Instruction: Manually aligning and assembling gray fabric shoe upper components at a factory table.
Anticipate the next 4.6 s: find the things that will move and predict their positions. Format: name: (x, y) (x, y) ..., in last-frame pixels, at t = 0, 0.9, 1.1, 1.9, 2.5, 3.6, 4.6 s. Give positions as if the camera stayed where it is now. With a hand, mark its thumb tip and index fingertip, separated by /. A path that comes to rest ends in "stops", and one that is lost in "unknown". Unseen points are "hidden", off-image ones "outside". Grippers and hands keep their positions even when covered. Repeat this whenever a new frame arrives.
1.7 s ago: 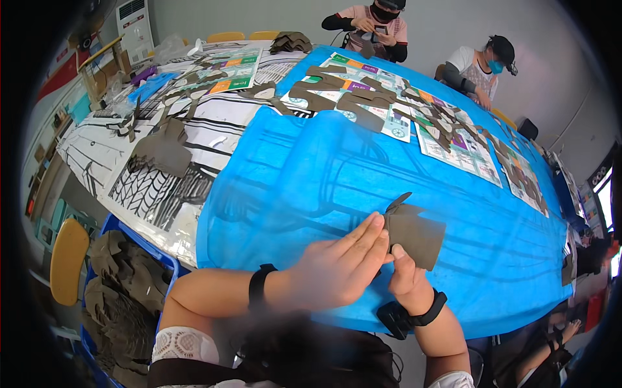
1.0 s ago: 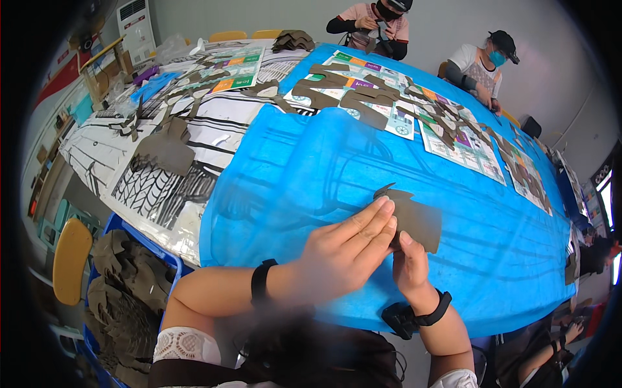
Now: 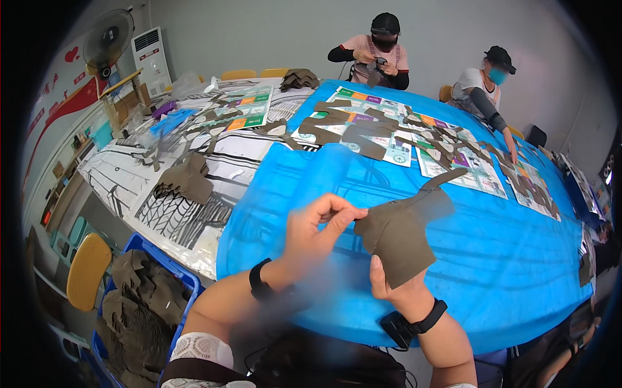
gray-brown fabric shoe upper: (403, 231) (383, 243) (383, 240) (390, 233) (392, 238) (370, 235) (375, 243)
left hand: (352, 212)/(357, 216) (373, 282)/(382, 188) (380, 279)/(372, 192) (388, 261)/(374, 230) (384, 270)/(381, 243) (387, 259)/(389, 237) (385, 263)/(388, 232)
right hand: (375, 254)/(376, 230) (406, 271)/(393, 252) (409, 266)/(395, 246) (394, 254)/(396, 249) (396, 253)/(397, 251) (388, 250)/(396, 248) (392, 244)/(389, 236)

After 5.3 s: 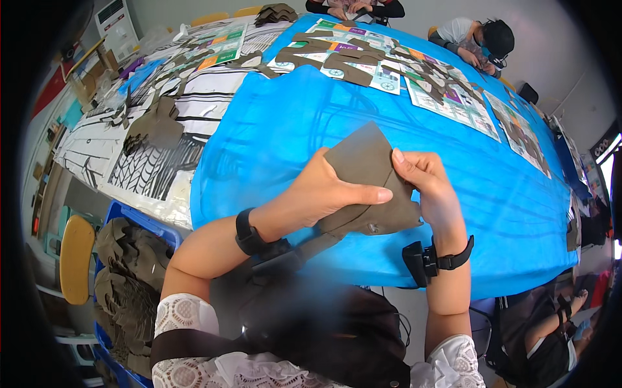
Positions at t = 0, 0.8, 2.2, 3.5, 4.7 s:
gray-brown fabric shoe upper: (367, 182) (364, 186) (385, 146) (379, 184) (378, 223)
left hand: (390, 194)/(391, 166) (387, 212)/(382, 194) (370, 178)/(365, 162) (331, 153)/(336, 145) (364, 161)/(358, 168)
right hand: (395, 153)/(385, 179) (373, 125)/(378, 123) (415, 72)/(425, 79) (438, 180)/(406, 204) (400, 229)/(388, 230)

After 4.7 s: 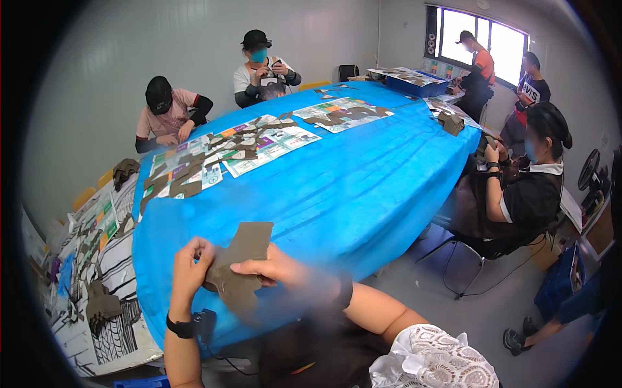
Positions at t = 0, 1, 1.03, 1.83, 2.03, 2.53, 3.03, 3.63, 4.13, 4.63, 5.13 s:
gray-brown fabric shoe upper: (238, 270) (251, 291) (253, 291) (254, 278) (252, 274) (261, 274) (272, 260) (281, 237) (268, 257) stops
left hand: (206, 243)/(213, 249) (238, 242)/(251, 273) (240, 244)/(254, 273) (247, 236)/(262, 262) (242, 234)/(257, 259) (257, 266)/(259, 256) (261, 280)/(263, 264) (213, 237)/(245, 219) (239, 233)/(248, 235) (240, 235)/(249, 247) (231, 237)/(240, 245)
right hand: (234, 262)/(239, 269) (250, 281)/(253, 283) (252, 282)/(255, 283) (277, 269)/(274, 284) (279, 264)/(296, 279) (271, 269)/(262, 260) (292, 227)/(268, 234) (311, 208)/(295, 204) (304, 224)/(281, 231) (290, 263)/(277, 248) (298, 269)/(284, 246)

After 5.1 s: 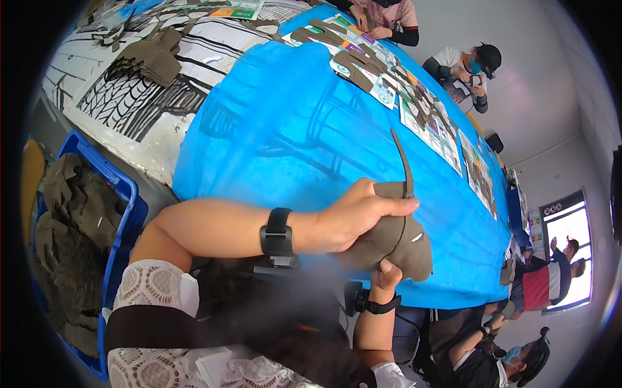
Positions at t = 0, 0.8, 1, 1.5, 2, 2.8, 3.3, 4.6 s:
gray-brown fabric shoe upper: (394, 236) (374, 260) (374, 274) (370, 266) (393, 260) (410, 272) (404, 258) (348, 272)
left hand: (416, 203)/(407, 214) (409, 212)/(388, 237) (409, 225)/(380, 246) (393, 231)/(382, 254) (394, 284)/(380, 280) (386, 248)/(412, 262) (394, 296)/(396, 278) (342, 253)/(362, 242)
right hand: (388, 263)/(395, 231) (410, 245)/(404, 225) (411, 258)/(400, 233) (386, 265)/(400, 237) (419, 270)/(416, 249) (435, 282)/(442, 248) (428, 302)/(420, 247) (395, 296)/(386, 265)

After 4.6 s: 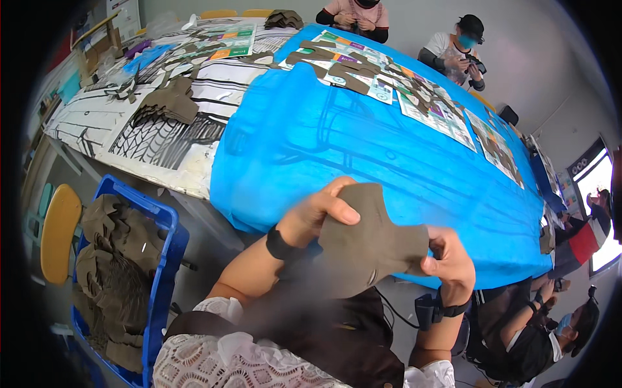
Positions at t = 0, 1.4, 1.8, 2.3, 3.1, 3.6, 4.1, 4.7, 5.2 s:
gray-brown fabric shoe upper: (364, 242) (339, 276) (339, 278) (340, 280) (345, 285) (350, 285) (357, 292) (351, 297) (347, 298)
left hand: (352, 221)/(371, 212) (331, 278)/(335, 278) (322, 261)/(333, 274) (342, 300)/(343, 288) (337, 285)/(338, 288) (334, 290)/(333, 286) (333, 299)/(338, 275) (331, 299)/(331, 292) (325, 299)/(328, 294)
right hand: (413, 259)/(403, 235) (350, 306)/(355, 301) (354, 311)/(358, 306) (352, 307)/(357, 302) (353, 312)/(354, 305) (361, 314)/(362, 307) (361, 297)/(356, 292) (344, 304)/(343, 303) (340, 301)/(342, 301)

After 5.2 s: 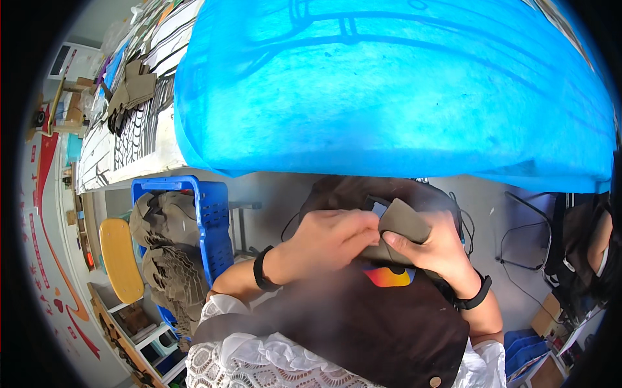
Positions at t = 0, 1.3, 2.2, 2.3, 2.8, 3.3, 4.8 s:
gray-brown fabric shoe upper: (400, 231) (392, 236) (385, 195) (382, 195) (382, 196) (389, 198) (447, 160)
left hand: (370, 238)/(372, 231) (371, 241)/(365, 227) (349, 184)/(351, 200) (344, 174)/(352, 189) (354, 199)/(366, 191) (376, 210)/(380, 194) (408, 212)/(420, 179)
right hand: (391, 236)/(397, 233) (385, 247)/(392, 245) (414, 229)/(413, 225) (413, 230)/(416, 226) (405, 231)/(406, 210) (409, 243)/(408, 217) (487, 200)/(491, 160)

